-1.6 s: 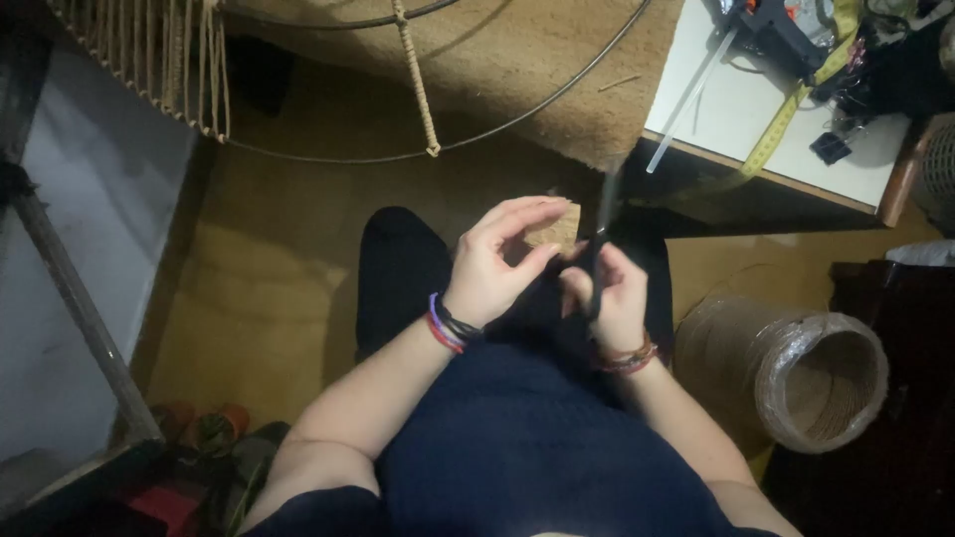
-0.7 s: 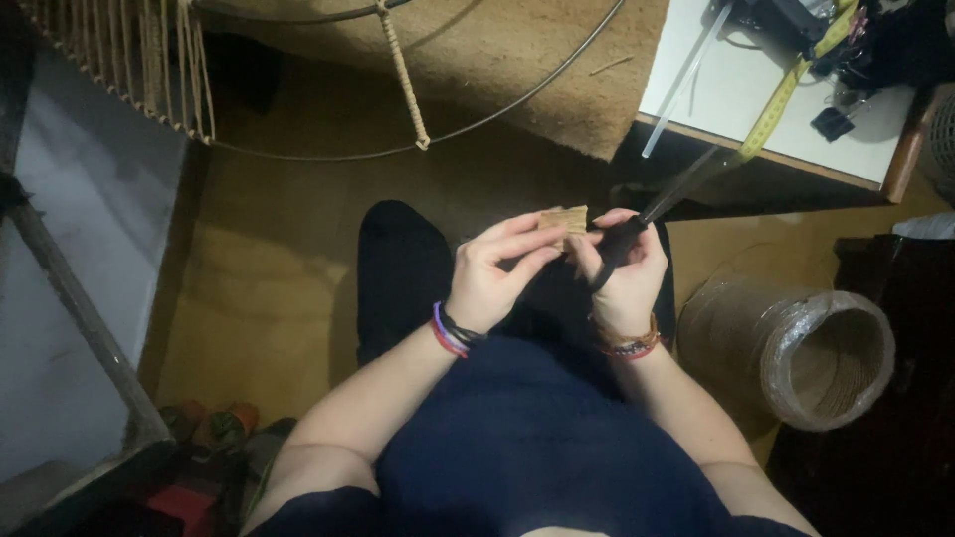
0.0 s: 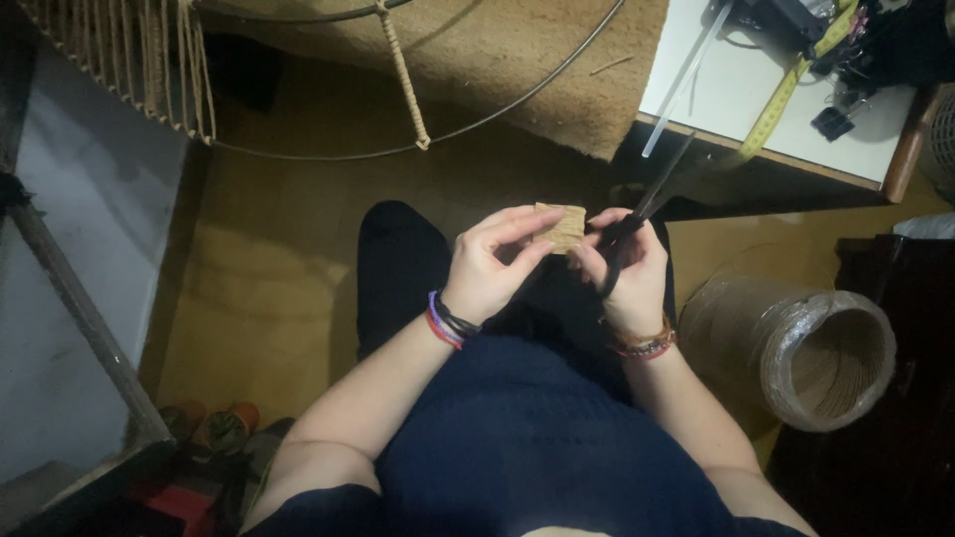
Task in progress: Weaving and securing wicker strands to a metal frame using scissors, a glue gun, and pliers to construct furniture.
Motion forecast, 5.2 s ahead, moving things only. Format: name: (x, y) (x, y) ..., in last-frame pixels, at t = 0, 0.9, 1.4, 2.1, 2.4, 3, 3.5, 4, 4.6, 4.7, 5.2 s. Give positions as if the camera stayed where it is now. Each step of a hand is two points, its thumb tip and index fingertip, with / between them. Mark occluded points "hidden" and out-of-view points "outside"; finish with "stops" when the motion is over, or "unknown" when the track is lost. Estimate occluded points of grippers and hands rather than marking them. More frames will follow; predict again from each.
black-handled scissors: (636, 219) (567, 253) (577, 254) (601, 249) (632, 289) (618, 278) (648, 286) (643, 266) (634, 261) stops
small tan wicker piece: (561, 227) (550, 213) (557, 229) (552, 227) (566, 252) (571, 245) (560, 233) (577, 258) stops
left hand: (556, 246)/(557, 213) (555, 235)/(551, 196) (558, 249)/(558, 213) (545, 254)/(552, 210) (550, 274)/(575, 234) (554, 276)/(580, 234) (549, 256)/(568, 219) (557, 278)/(581, 244) stops
right hand: (576, 245)/(598, 221) (529, 293)/(542, 272) (541, 292)/(551, 266) (579, 292)/(571, 269) (634, 340)/(627, 309) (629, 319)/(623, 297) (674, 328)/(655, 307) (670, 320)/(653, 289) (660, 312)/(646, 284) (658, 313)/(647, 285) (653, 315)/(641, 284)

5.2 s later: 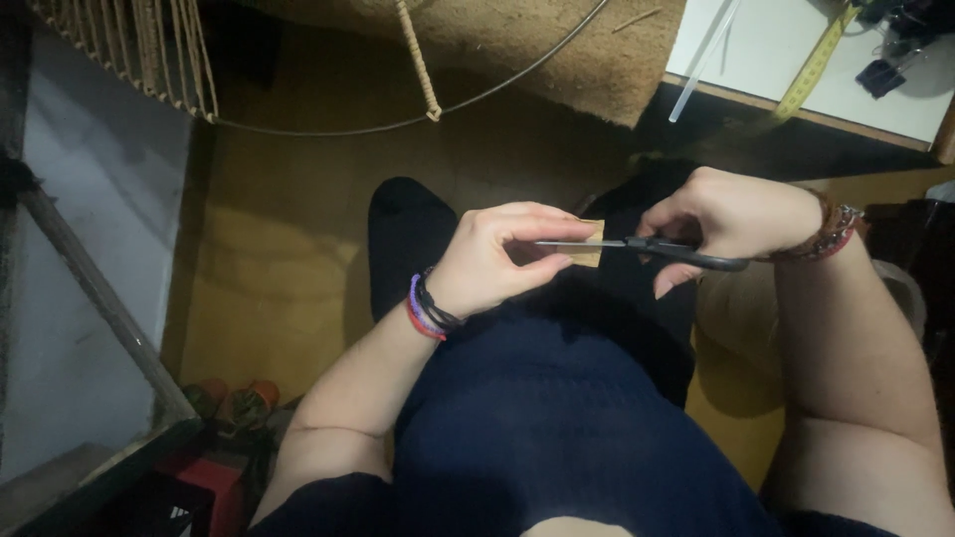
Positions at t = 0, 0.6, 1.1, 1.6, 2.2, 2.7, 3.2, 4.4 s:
black-handled scissors: (640, 245) (647, 215) (698, 223) (724, 146) (701, 165) (666, 217) (680, 188) (599, 257)
small tan wicker piece: (582, 243) (570, 198) (620, 4) (621, 102) (588, 215) (584, 243) (583, 251) (579, 222)
left hand: (560, 266)/(587, 232) (550, 226)/(576, 173) (593, 13)/outside (591, 126)/(584, 50) (565, 211)/(580, 172) (577, 235)/(575, 236) (581, 241)/(575, 243) (575, 209)/(580, 224)
right hand: (666, 297)/(653, 266) (665, 267)/(665, 240) (688, 263)/(689, 244) (658, 192)/(675, 150) (612, 208)/(646, 174) (650, 290)/(636, 239) (621, 240)/(629, 201) (555, 309)/(571, 267)

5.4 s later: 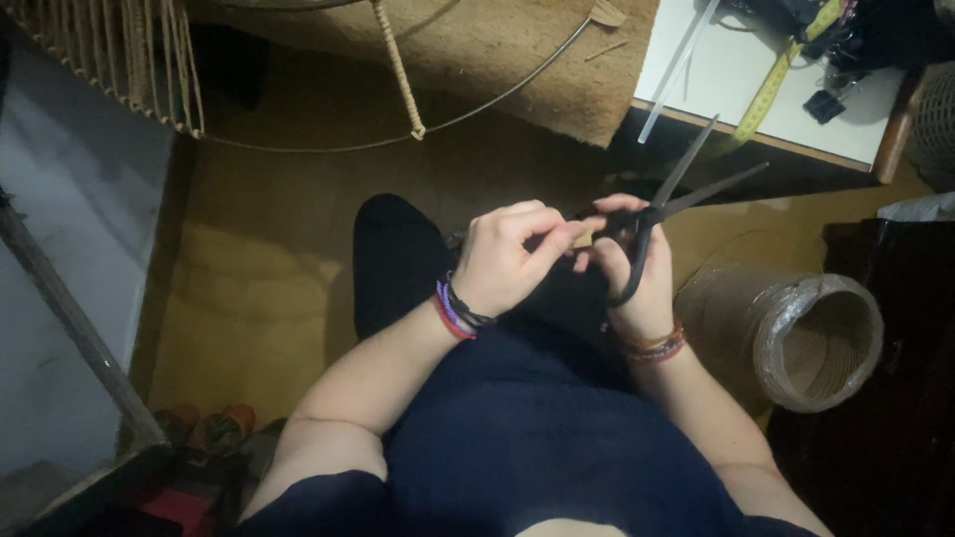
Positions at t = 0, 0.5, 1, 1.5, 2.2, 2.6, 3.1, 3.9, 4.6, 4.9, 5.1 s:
black-handled scissors: (652, 215) (659, 215) (659, 201) (689, 104) (653, 33) (549, 40) (693, 141) (728, 140) (623, 180) (636, 105) (658, 36)
small tan wicker piece: (582, 234) (574, 238) (570, 218) (565, 10) stops
small tan wicker piece: (607, 15) (607, 15) (607, 15) (607, 15) (607, 15) (607, 15) (611, 83) (617, 197) (564, 140) (523, 41) (554, 47)
left hand: (574, 222)/(566, 249) (566, 228)/(565, 253) (550, 210)/(557, 216) (559, 18)/outside (517, 21)/outside (537, 52)/(544, 37) (611, 50)/(615, 16) (604, 202)/(602, 202) (559, 136)/(552, 142) (517, 36)/(508, 47) (533, 37)/(502, 2)
right hand: (598, 236)/(605, 207) (587, 229)/(615, 203) (590, 228)/(619, 199) (668, 167)/(691, 131) (657, 106)/(670, 78) (563, 105)/(573, 62) (667, 201)/(687, 160) (623, 180)/(661, 155) (573, 234)/(593, 178) (628, 176)/(654, 129) (644, 93)/(668, 68)

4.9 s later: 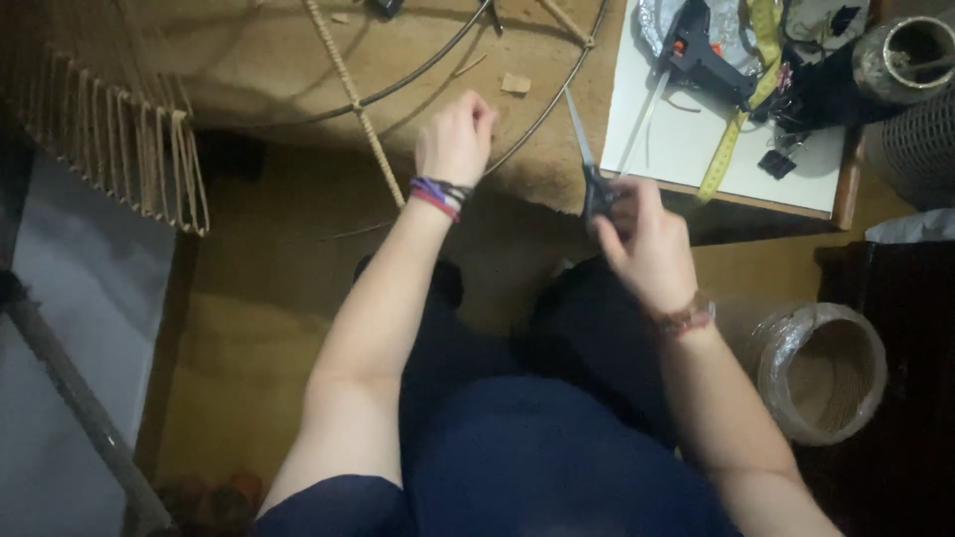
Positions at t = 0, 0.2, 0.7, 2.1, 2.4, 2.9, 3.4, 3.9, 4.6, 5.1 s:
black-handled scissors: (591, 172) (605, 109) stops
small tan wicker piece: (491, 119) (511, 130) stops
long tan wicker strand: hidden hidden hidden (677, 332) (657, 345) (537, 319) (511, 310) (576, 319) (575, 253) (580, 277)
left hand: (488, 111)/(482, 121) (502, 111)/(472, 85) (600, 245)/(602, 217) (701, 348)/(716, 340) (631, 326)/(614, 337) (403, 289)/(390, 297) (369, 274)/(361, 286) (525, 327)/(524, 334) (441, 248)/(429, 263) (470, 273)/(472, 280)
right hand: (601, 227)/(617, 184) (607, 151)/(624, 129) (590, 188)/(622, 134) (692, 355)/(692, 352) (686, 358)/(685, 349) (720, 350)/(706, 334) (690, 318)/(684, 310) (653, 334)/(659, 329) (739, 304)/(746, 304) (710, 313)/(715, 307)

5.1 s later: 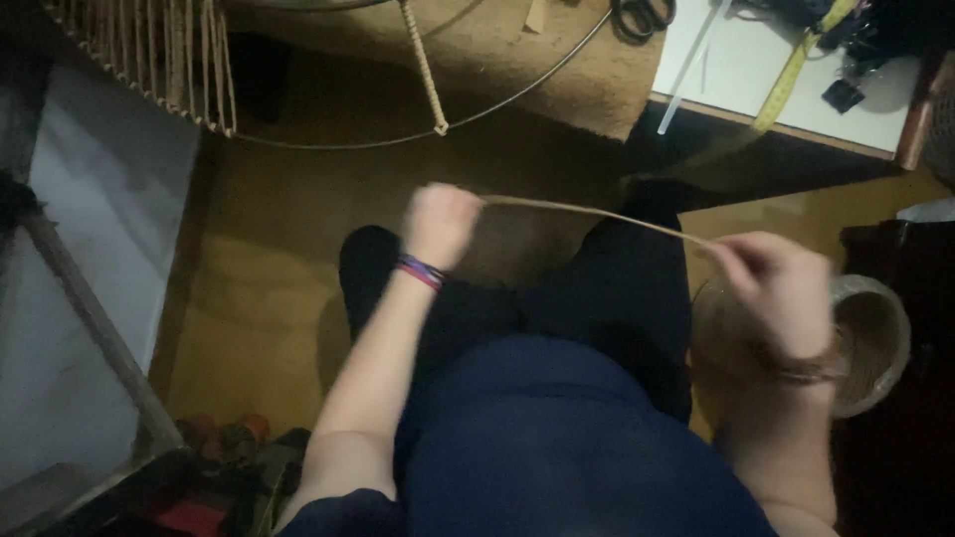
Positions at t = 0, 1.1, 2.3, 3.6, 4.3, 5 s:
long tan wicker strand: (585, 210) (587, 204) (557, 211) (590, 247) (577, 212) (570, 170)
left hand: (472, 200)/(473, 209) (444, 170)/(443, 184) (400, 180)/(395, 184) (576, 259)/(591, 241) (520, 197)/(519, 196) (523, 184)/(532, 197)
right hand: (714, 253)/(720, 249) (755, 263)/(761, 265) (721, 252)/(725, 254) (607, 256)/(620, 258) (640, 243)/(650, 246) (648, 132)/(653, 129)

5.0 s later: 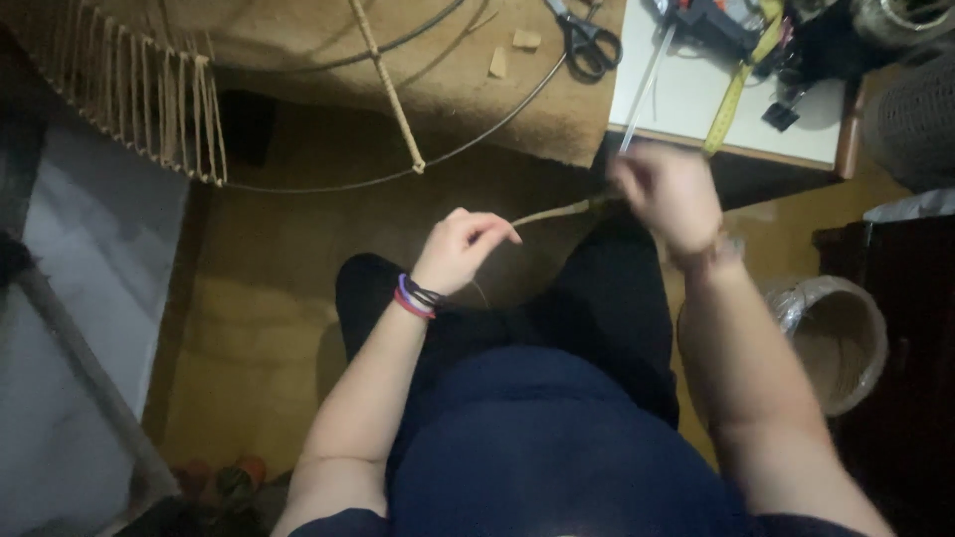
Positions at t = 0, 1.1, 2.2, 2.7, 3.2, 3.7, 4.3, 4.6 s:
black-handled scissors: (583, 37) (641, 294) (647, 301) (630, 311) (642, 305) (596, 217) (496, 54) (538, 54)
long tan wicker strand: (545, 215) (545, 210) (628, 274) (630, 290) (626, 285) (550, 216) (512, 135) (534, 66)
left hand: (502, 231)/(511, 241) (472, 223)/(484, 231) (591, 281)/(597, 283) (609, 284)/(621, 308) (602, 284)/(605, 306) (533, 231)/(543, 252) (502, 152)/(517, 173) (522, 85)/(534, 112)
right hand: (614, 175)/(618, 172) (623, 331)/(622, 309) (607, 346)/(613, 311) (589, 358)/(598, 314) (609, 330)/(617, 322) (598, 262)/(601, 214) (506, 79)/(507, 73) (600, 68)/(598, 42)

